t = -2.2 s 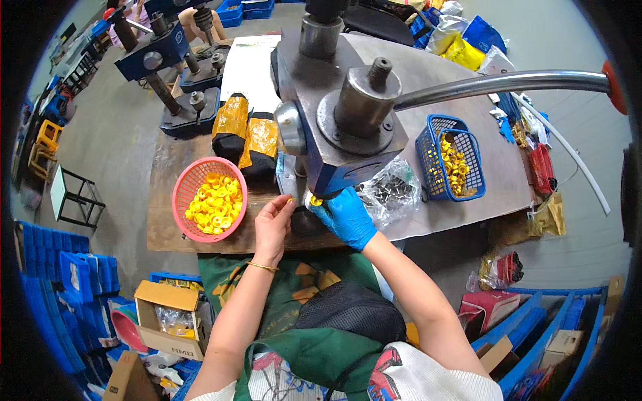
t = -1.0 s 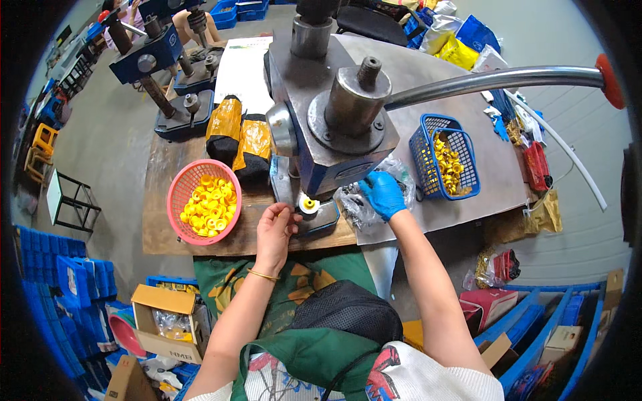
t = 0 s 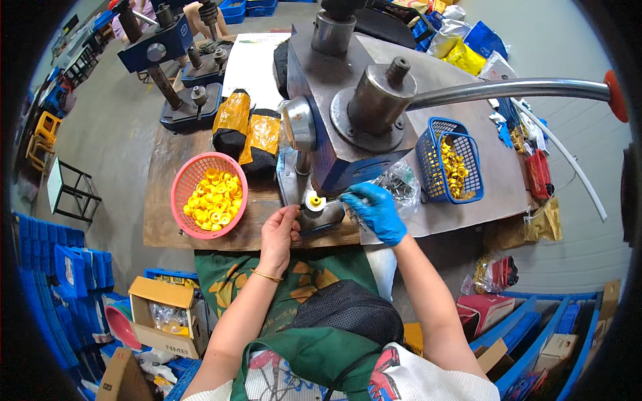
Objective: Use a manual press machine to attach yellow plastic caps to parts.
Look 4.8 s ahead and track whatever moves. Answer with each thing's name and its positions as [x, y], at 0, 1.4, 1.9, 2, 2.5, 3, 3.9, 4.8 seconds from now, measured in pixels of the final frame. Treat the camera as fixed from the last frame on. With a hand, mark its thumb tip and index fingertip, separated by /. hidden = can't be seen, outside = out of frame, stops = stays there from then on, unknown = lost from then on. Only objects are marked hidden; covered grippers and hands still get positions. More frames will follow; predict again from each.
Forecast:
steel press lever with red knob: [522, 88] [511, 98] [476, 200] [510, 142] [515, 84] [515, 84] [519, 88] [522, 90]
yellow plastic cap: [316, 202] hidden hidden hidden hidden [332, 199] [322, 198] [322, 198]
yellow plastic cap: hidden hidden [299, 211] [301, 211] [291, 204] [318, 201] stops
small metal part: [334, 200] [319, 200] [319, 200] [319, 200] [315, 201] [327, 200] stops
left hand: [291, 208]/[297, 207] [299, 214]/[301, 211] [307, 213]/[302, 203] [308, 214]/[303, 204] [297, 207]/[292, 199] [314, 212]/[306, 195] [237, 193]/[232, 170] [239, 195]/[233, 188]

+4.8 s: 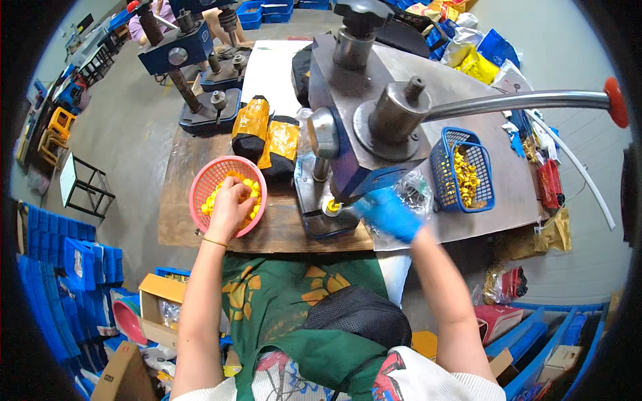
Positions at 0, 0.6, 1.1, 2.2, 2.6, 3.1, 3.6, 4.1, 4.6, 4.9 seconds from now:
steel press lever with red knob: [527, 100] [527, 100] [527, 100] [527, 100] [520, 92] [429, 214] [519, 96] stops
yellow plastic cap: [335, 205] [467, 165] hidden hidden hidden hidden hidden hidden hidden hidden
yellow plastic cap: [332, 209] [464, 166] hidden hidden hidden hidden hidden hidden hidden hidden
small metal part: [336, 207] [468, 170] hidden hidden hidden hidden hidden hidden hidden hidden
yellow plastic cap: hidden [256, 193] [326, 207] hidden hidden hidden hidden hidden hidden [365, 197]
small metal part: hidden hidden hidden [328, 206] [329, 208] [329, 208] [329, 208] [328, 207] [347, 204] [361, 203]
left hand: [250, 201]/[245, 194] [257, 202]/[257, 187] [328, 212]/[324, 203] [244, 203]/[248, 196] [243, 207]/[253, 199] [251, 220]/[256, 207] [250, 233]/[263, 212] [247, 233]/[262, 215] [246, 225]/[256, 201] [226, 194]/[233, 179]
right hand: [363, 204]/[361, 189] [457, 167]/[464, 161] [378, 198]/[384, 197] [328, 209]/[331, 200] [593, 95]/[579, 67] [440, 275]/[449, 209] [450, 158]/[427, 140] [330, 216]/[332, 198] [352, 205]/[355, 195] [366, 203]/[364, 194]

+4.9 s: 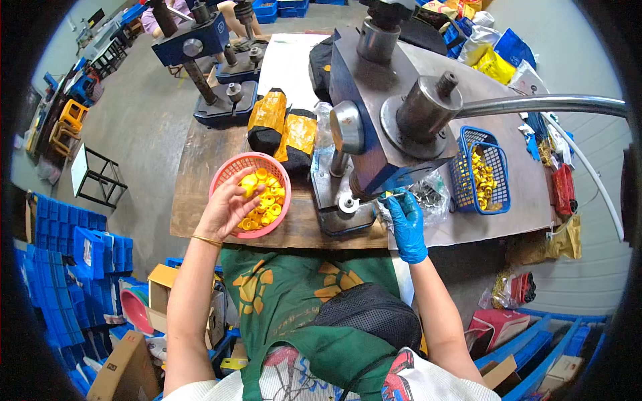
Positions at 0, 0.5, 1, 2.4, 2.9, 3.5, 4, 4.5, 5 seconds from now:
steel press lever with red knob: [549, 103] [549, 103] [549, 103] [549, 103] [477, 219] [550, 100] stops
yellow plastic cap: [388, 194] [382, 201] hidden [349, 202] [349, 202] [357, 200] [473, 164] hidden hidden
small metal part: [383, 200] [377, 204] [372, 203] [351, 204] [351, 204] [358, 202] [474, 167] hidden hidden
yellow plastic cap: [248, 187] [319, 200] [347, 202] [346, 205] [346, 205] [354, 203] [469, 166] hidden hidden
yellow plastic cap: hidden hidden hidden [310, 220] [326, 216] [324, 209] [350, 203] stops
yellow plastic cap: hidden hidden hidden hidden hidden hidden [341, 207] [340, 202] [328, 208]
yellow plastic cap: hidden hidden hidden hidden hidden hidden hidden [327, 207] [315, 214]
left hand: [246, 184]/[254, 170] [324, 204]/[321, 193] [346, 208]/[343, 196] [322, 216]/[322, 210] [329, 206]/[334, 202] [327, 211]/[328, 203] [350, 209]/[344, 198] [342, 209]/[337, 196] [331, 214]/[326, 203]
right hand: [388, 201]/[387, 192] [384, 207]/[381, 197] [369, 211]/[373, 193] [386, 190]/[389, 172] [489, 292]/[502, 220] [364, 208]/[364, 194] [461, 169]/[467, 162] [411, 193]/[410, 191] [360, 200]/[366, 196]

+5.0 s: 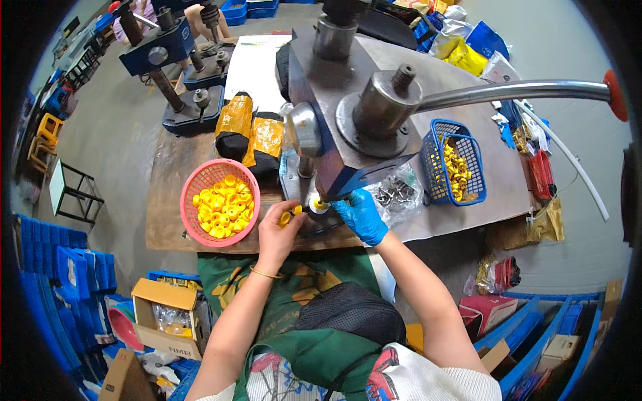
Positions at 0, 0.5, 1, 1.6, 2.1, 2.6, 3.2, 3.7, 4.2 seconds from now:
steel press lever with red knob: [524, 90] [524, 90] [512, 103] [512, 113] [515, 84] [515, 84] [515, 84] [420, 208] [509, 79]
yellow plastic cap: [297, 211] [297, 211] [311, 218] [296, 209] [306, 203] [318, 205] stops
small metal part: [332, 203] [316, 203] [321, 204] stops
yellow plastic cap: [285, 218] [285, 219] hidden hidden hidden hidden [283, 216] [301, 219] [285, 215]
left hand: [302, 217]/[296, 205] [302, 218]/[296, 207] [316, 226]/[312, 201] [298, 210]/[299, 201] [308, 208]/[304, 200] [287, 210]/[291, 196] [293, 210]/[295, 201] [300, 205]/[305, 198] [300, 210]/[300, 201]
right hand: [329, 200]/[335, 195] [318, 208]/[325, 201] [617, 153]/[581, 82] [571, 175]/[551, 130] [327, 208]/[328, 193] [326, 210]/[330, 196] [391, 157]/[382, 130] [432, 265]/[441, 204] [352, 197]/[353, 183]

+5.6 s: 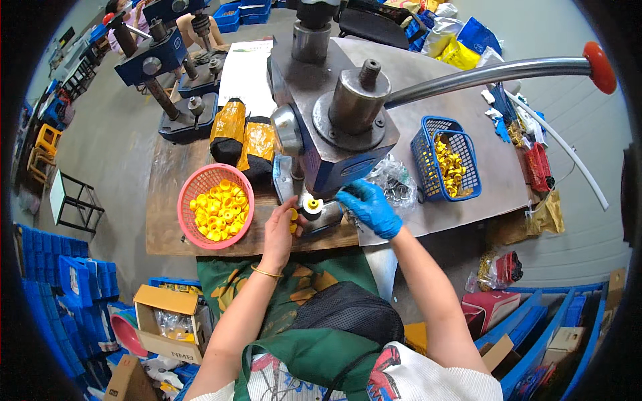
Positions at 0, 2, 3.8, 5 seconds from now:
yellow plastic cap: [294, 215] [295, 211] [314, 204] hidden
small metal part: [332, 199] [314, 205] [314, 205] hidden
left hand: [291, 211]/[297, 199] [299, 214]/[297, 205] [305, 221]/[314, 196] [298, 205]/[296, 201]
right hand: [341, 196]/[340, 192] [382, 166]/[377, 145] [546, 83]/[524, 43] [326, 202]/[331, 185]

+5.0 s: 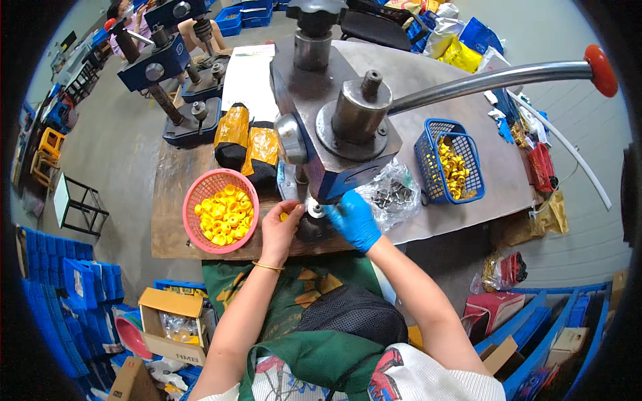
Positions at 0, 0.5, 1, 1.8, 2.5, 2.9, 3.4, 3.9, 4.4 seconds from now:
steel press lever with red knob: [502, 77] [502, 77] [502, 77] [502, 77] [502, 77] [502, 77] [419, 212] [502, 78] [502, 78]
yellow plastic cap: [285, 216] [320, 210] [319, 208] [319, 208] [319, 208] hidden hidden hidden [336, 206]
yellow plastic cap: hidden hidden hidden [295, 231] [290, 235] [287, 229] [297, 220] [306, 210] [319, 209]
small metal part: hidden hidden hidden hidden [331, 206] [319, 210] [319, 210] [319, 210] [336, 209]
left hand: [301, 209]/[300, 205] [319, 218]/[315, 212] [296, 213]/[302, 208] [293, 213]/[300, 207] [290, 224]/[294, 213] [296, 225]/[299, 215] [295, 217]/[300, 208] [303, 215]/[304, 205] [315, 217]/[314, 205]
right hand: [330, 206]/[334, 190] [379, 256]/[369, 242] [359, 298]/[338, 288] [387, 214]/[380, 206] [333, 203]/[335, 201] [392, 168]/[391, 150] [433, 273]/[439, 204] [351, 195]/[345, 181] [334, 209]/[342, 195]

